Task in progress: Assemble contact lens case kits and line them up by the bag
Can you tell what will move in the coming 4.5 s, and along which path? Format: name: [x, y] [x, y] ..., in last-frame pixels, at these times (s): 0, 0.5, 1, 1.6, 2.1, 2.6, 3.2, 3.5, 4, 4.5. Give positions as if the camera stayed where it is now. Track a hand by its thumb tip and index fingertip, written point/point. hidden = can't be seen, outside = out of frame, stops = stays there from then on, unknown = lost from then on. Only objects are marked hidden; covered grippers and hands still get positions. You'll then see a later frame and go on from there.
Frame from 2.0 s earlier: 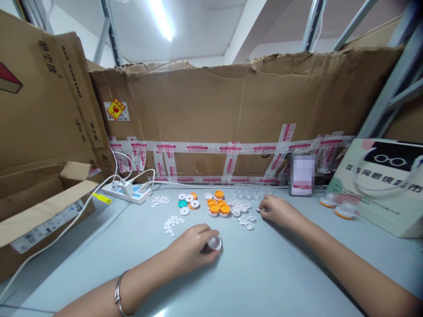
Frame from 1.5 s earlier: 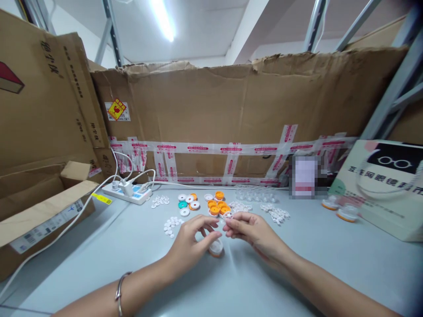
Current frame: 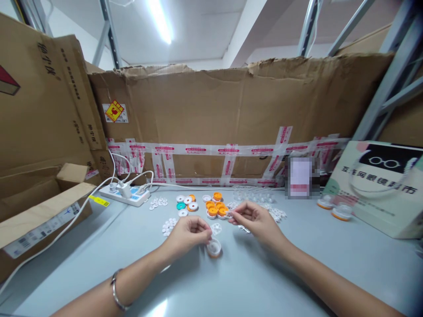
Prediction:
white lens basket cover: [225, 217] [217, 229] [216, 232] [215, 234] [215, 231] [216, 233] [214, 231] [217, 235] [214, 231] [214, 231]
white lens basket cover: hidden hidden hidden hidden hidden hidden hidden hidden [240, 225] [234, 215]
left hand: [218, 233]/[210, 233] [217, 233]/[212, 238] [215, 233]/[211, 238] [214, 230]/[211, 236] [214, 230]/[212, 237] [215, 232]/[213, 241] [215, 238]/[214, 232] [211, 236]/[214, 237] [208, 232]/[209, 235] [208, 232]/[209, 235]
right hand: [231, 213]/[235, 216] [224, 235]/[217, 230] [227, 237]/[215, 235] [228, 244]/[214, 234] [226, 238]/[216, 233] [227, 243]/[215, 235] [222, 236]/[214, 235] [217, 236]/[214, 223] [238, 223]/[239, 223] [232, 210]/[235, 213]

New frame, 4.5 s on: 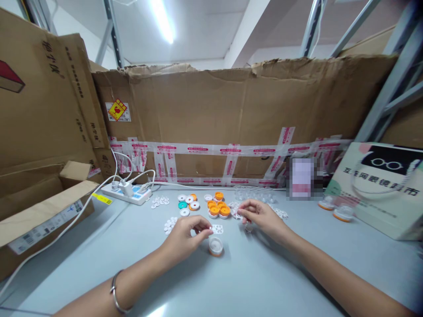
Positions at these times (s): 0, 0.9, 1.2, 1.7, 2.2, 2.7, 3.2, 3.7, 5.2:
orange and white lens case cap: [215, 247] [215, 247] [215, 247] [215, 247] [217, 247] [216, 245] [215, 246] [217, 246] [212, 226]
white lens holder stem: [217, 229] [218, 229] [217, 229] [217, 231] [219, 230] [215, 239] [214, 241] [216, 240] [218, 216]
white lens basket cover: [237, 214] [219, 226] [219, 226] [218, 229] hidden hidden hidden hidden hidden
left hand: [212, 230]/[213, 233] [215, 230]/[215, 234] [214, 228]/[213, 233] [216, 230]/[212, 234] [219, 248]/[215, 230] [218, 255]/[215, 244] [218, 254]/[215, 244] [223, 256]/[216, 243] [218, 229]/[221, 217]
right hand: [236, 209]/[239, 212] [224, 231]/[220, 225] [222, 235]/[219, 228] [229, 236]/[218, 231] [224, 230]/[216, 229] [219, 239]/[217, 242] [218, 241]/[218, 247] [219, 239]/[219, 243] [240, 200]/[236, 194]

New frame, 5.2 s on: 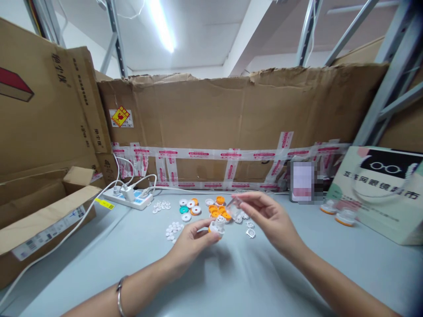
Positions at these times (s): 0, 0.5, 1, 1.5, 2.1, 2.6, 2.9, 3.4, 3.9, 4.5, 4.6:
orange and white lens case cap: [215, 231] [218, 233] [219, 233] [220, 235] [216, 231] [216, 234] [216, 235] [216, 238] [219, 240] stops
white lens holder stem: [220, 221] [223, 223] [223, 224] [224, 227] [223, 225] [222, 225] [224, 228] [219, 224] [219, 226] [217, 229] [214, 228]
clear plastic lens case cup: [233, 207] [227, 219] [225, 222] [226, 226] [225, 224] [224, 223] [226, 227] [219, 222] [219, 225] [217, 227] [213, 226]
left hand: [221, 234]/[224, 221] [224, 238]/[225, 221] [224, 238]/[221, 227] [223, 241]/[221, 231] [225, 240]/[217, 231] [224, 244]/[216, 227] [226, 243]/[218, 232] [216, 241]/[216, 233] [214, 245]/[214, 242] [219, 248]/[219, 221] [218, 245]/[216, 218]
right hand: [241, 205]/[238, 199] [231, 222]/[226, 216] [229, 225]/[225, 219] [230, 234]/[229, 225] [225, 230]/[231, 228] [228, 228]/[228, 224] [225, 232]/[230, 225] [223, 247]/[219, 212] [221, 245]/[216, 211] [225, 242]/[219, 220] [224, 237]/[220, 222]

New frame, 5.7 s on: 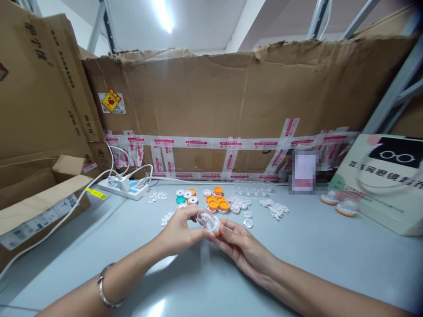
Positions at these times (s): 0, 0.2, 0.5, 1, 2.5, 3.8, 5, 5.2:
orange and white lens case cap: [214, 226] [216, 229] [218, 229] [218, 233] [219, 225] [219, 227] [216, 238] [217, 234]
white lens holder stem: [206, 219] [207, 221] [209, 222] [209, 226] [211, 221] [209, 221] [205, 231] [206, 228]
clear plastic lens case cup: [204, 217] [205, 219] [207, 221] [207, 224] [209, 220] [207, 220] [202, 229] [203, 227]
left hand: [212, 235]/[214, 223] [214, 237]/[215, 224] [218, 237]/[217, 224] [216, 242]/[215, 229] [220, 234]/[216, 226] [219, 234]/[217, 222] [214, 250]/[215, 231] [215, 243]/[214, 229]
right hand: [218, 226]/[213, 223] [218, 228]/[210, 226] [220, 228]/[215, 226] [217, 227]/[211, 234] [222, 230]/[218, 223] [221, 229]/[212, 224] [217, 227]/[209, 247] [218, 224]/[211, 244]

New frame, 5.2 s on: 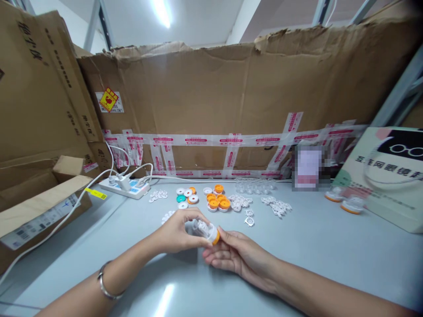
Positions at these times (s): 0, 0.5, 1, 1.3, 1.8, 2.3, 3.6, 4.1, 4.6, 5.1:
orange and white lens case cap: [214, 235] [221, 236] [218, 232] [215, 231] [214, 232] [214, 231] [224, 218] [222, 216] [224, 215] [221, 217]
white lens holder stem: [203, 229] [209, 230] [207, 226] [203, 225] [203, 228] [203, 227] [215, 215] stops
clear plastic lens case cup: [200, 228] [206, 230] [204, 225] [201, 224] [200, 227] [201, 226] [212, 214] stops
left hand: [213, 244]/[212, 230] [222, 248]/[217, 232] [218, 244]/[217, 229] [212, 242]/[215, 225] [211, 241]/[216, 225] [213, 237]/[215, 227] [222, 225]/[223, 212] [222, 224]/[224, 209] [220, 215]/[224, 203] [220, 215]/[215, 211]
right hand: [216, 224]/[208, 246] [225, 231]/[218, 253] [223, 226]/[214, 245] [220, 229]/[210, 237] [215, 229]/[208, 232] [215, 231]/[204, 222] [225, 210]/[218, 218] [225, 212]/[219, 216] stops

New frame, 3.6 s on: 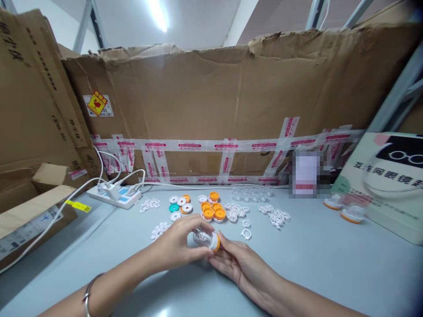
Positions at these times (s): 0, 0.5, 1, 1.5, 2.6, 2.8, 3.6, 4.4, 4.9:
orange and white lens case cap: [215, 242] [213, 240] [214, 239] [211, 242] [211, 241] [210, 242] [210, 241] [209, 249] [202, 261]
left hand: [212, 251]/[214, 234] [212, 250]/[215, 230] [210, 240]/[214, 224] [209, 239]/[204, 233] [204, 240]/[204, 226] [200, 242]/[212, 234] [199, 237]/[210, 226] [205, 240]/[210, 224] [204, 243]/[208, 231]
right hand: [215, 233]/[208, 241] [215, 236]/[209, 239] [216, 233]/[211, 235] [215, 237]/[209, 236] [214, 236]/[209, 235] [213, 235]/[209, 237] [214, 235]/[209, 235] [206, 258]/[210, 241] [200, 262]/[194, 256]

